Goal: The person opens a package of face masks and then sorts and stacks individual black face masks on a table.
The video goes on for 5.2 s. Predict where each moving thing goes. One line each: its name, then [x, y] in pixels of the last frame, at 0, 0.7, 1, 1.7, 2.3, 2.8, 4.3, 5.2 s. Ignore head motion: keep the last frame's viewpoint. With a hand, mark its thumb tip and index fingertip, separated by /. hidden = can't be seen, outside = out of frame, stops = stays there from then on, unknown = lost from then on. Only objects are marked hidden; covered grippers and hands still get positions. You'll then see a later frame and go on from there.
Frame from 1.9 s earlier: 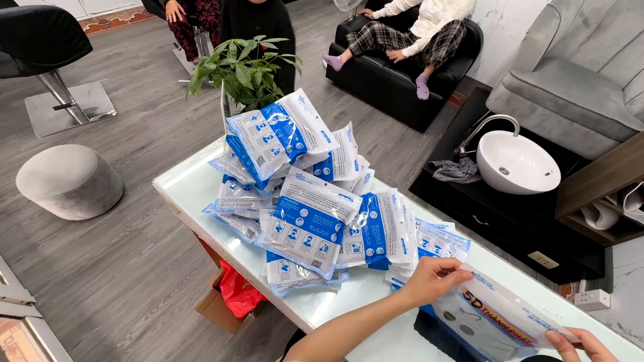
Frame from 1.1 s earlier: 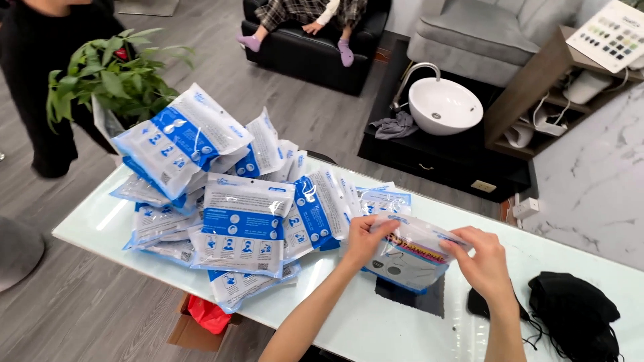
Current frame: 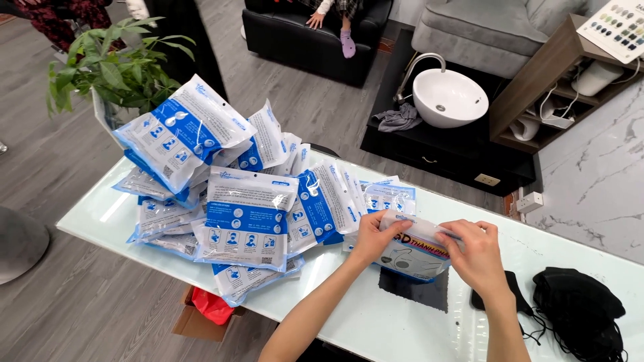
white and blue 5D face mask package: [415, 249] [420, 253] [423, 254] [419, 256] [419, 257] [421, 259] [377, 207] [275, 182]
left hand: [413, 222]/[410, 219] [411, 225]/[414, 220] [418, 232]/[419, 225] [424, 240]/[427, 233] [423, 239]/[427, 234] [409, 228]/[416, 230] [360, 185]/[349, 168] [303, 227]/[291, 179]
right hand: [437, 237]/[440, 235] [445, 239]/[446, 237] [458, 238]/[454, 240] [450, 239]/[439, 242] [445, 236]/[434, 240] [455, 244]/[452, 246] [461, 244]/[442, 258] [454, 245]/[439, 260]

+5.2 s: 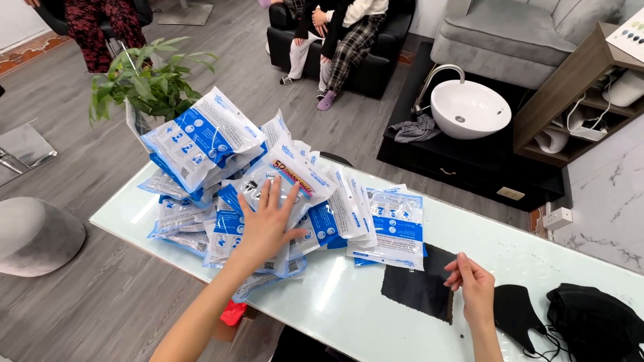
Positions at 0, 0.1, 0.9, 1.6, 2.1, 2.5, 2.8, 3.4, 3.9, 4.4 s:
small stack of black face masks: [515, 312] [515, 312] [515, 312] [485, 289] [478, 275] [434, 249] [429, 241] [444, 237] [443, 238] [432, 239]
large pile of black face masks: [596, 322] [596, 322] [596, 322] [596, 322] [596, 322] [596, 322] [596, 322] [594, 322] [558, 309] [529, 299]
left hand: [308, 231]/[298, 184] [296, 220]/[293, 181] [429, 280]/[440, 258] [433, 261]/[437, 247] [436, 257]/[444, 247] [432, 246]/[437, 247] [419, 226]/[423, 235] [417, 227]/[425, 230] [418, 233]/[423, 229] [419, 235]/[421, 229]
right hand: [461, 255]/[446, 271] [458, 255]/[444, 271] [492, 282]/[491, 276] [477, 287]/[511, 272] [504, 264]/[518, 254] [471, 245]/[466, 241] [467, 258]/[471, 251] [569, 305]/[609, 300] [532, 296]/[580, 287] [539, 283]/[550, 276]

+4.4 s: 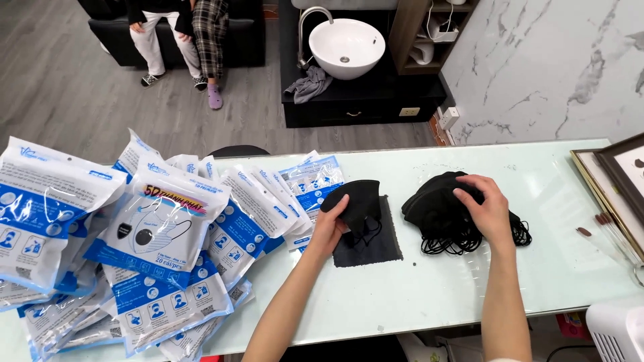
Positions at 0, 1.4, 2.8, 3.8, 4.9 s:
small stack of black face masks: [355, 204] [373, 201] [356, 201] [352, 199] [358, 199]
left hand: [346, 196]/[347, 187] [373, 242]/[374, 195] [349, 195]/[355, 190] [339, 189]/[348, 190] [349, 192]/[356, 188]
right hand: [453, 190]/[458, 180] [368, 211]/[372, 183] [447, 199]/[448, 191] [437, 213]/[447, 206] [368, 189]/[376, 186]

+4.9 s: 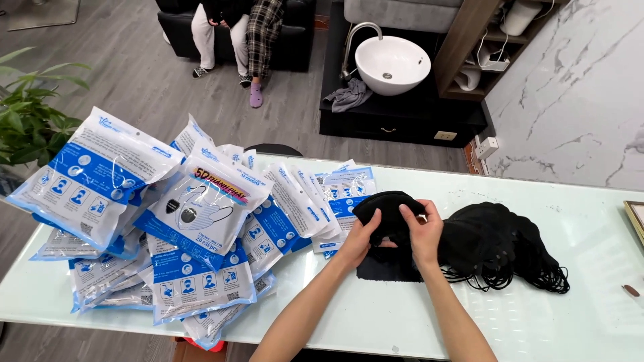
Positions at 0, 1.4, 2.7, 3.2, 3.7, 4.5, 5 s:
small stack of black face masks: [388, 214] [391, 233] [374, 209] [375, 212] [383, 212] [381, 218] [371, 205]
left hand: [382, 206]/[388, 203] [400, 236]/[397, 208] [370, 212]/[367, 203] [372, 210]/[367, 222] [370, 206]/[375, 206] [384, 213]/[392, 234] [363, 198]/[359, 207]
right hand: [399, 207]/[408, 204] [413, 204]/[402, 201] [461, 252]/[483, 237] [474, 233]/[483, 225] [405, 199]/[403, 199] [391, 212]/[407, 190] [388, 240]/[395, 212]

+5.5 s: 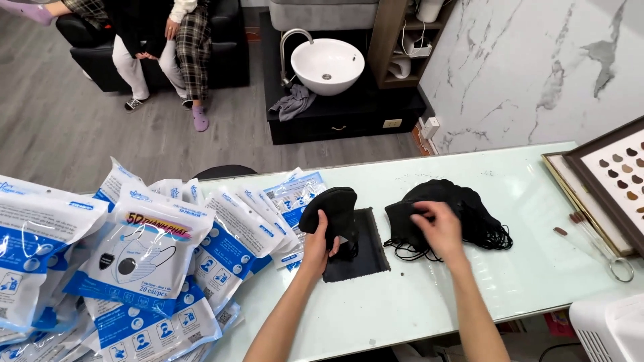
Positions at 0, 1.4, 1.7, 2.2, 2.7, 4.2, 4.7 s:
small stack of black face masks: [331, 211] [340, 220] [339, 221] [339, 219] [332, 214] [357, 215] [351, 221]
left hand: [320, 211]/[341, 222] [332, 209]/[345, 214] [344, 218]/[346, 223] [342, 222]/[340, 214] [336, 218]/[333, 208] [326, 216]/[353, 209] [350, 219]/[354, 212]
right hand: [414, 217]/[415, 205] [351, 200]/[352, 187] [353, 199]/[350, 190] [414, 198]/[419, 190] [421, 213]/[426, 206] [376, 207]/[382, 210] [364, 213]/[360, 214]

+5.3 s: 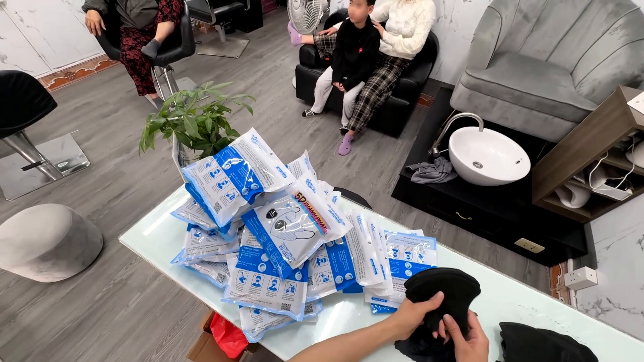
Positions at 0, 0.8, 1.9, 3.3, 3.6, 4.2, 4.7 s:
small stack of black face masks: [444, 294] [442, 292] [440, 307] [438, 298] [436, 296] [444, 299] [445, 299]
left hand: [442, 291]/[446, 293] [443, 292]/[446, 296] [444, 311]/[451, 307] [437, 301]/[438, 293] [435, 299]/[435, 291] [427, 275]/[437, 288] [436, 281]/[434, 284]
right hand: [447, 313]/[447, 312] [434, 328]/[436, 317] [479, 326]/[482, 326] [546, 360]/[570, 360] [547, 357]/outside [473, 312]/[482, 302] [461, 299]/[482, 288]

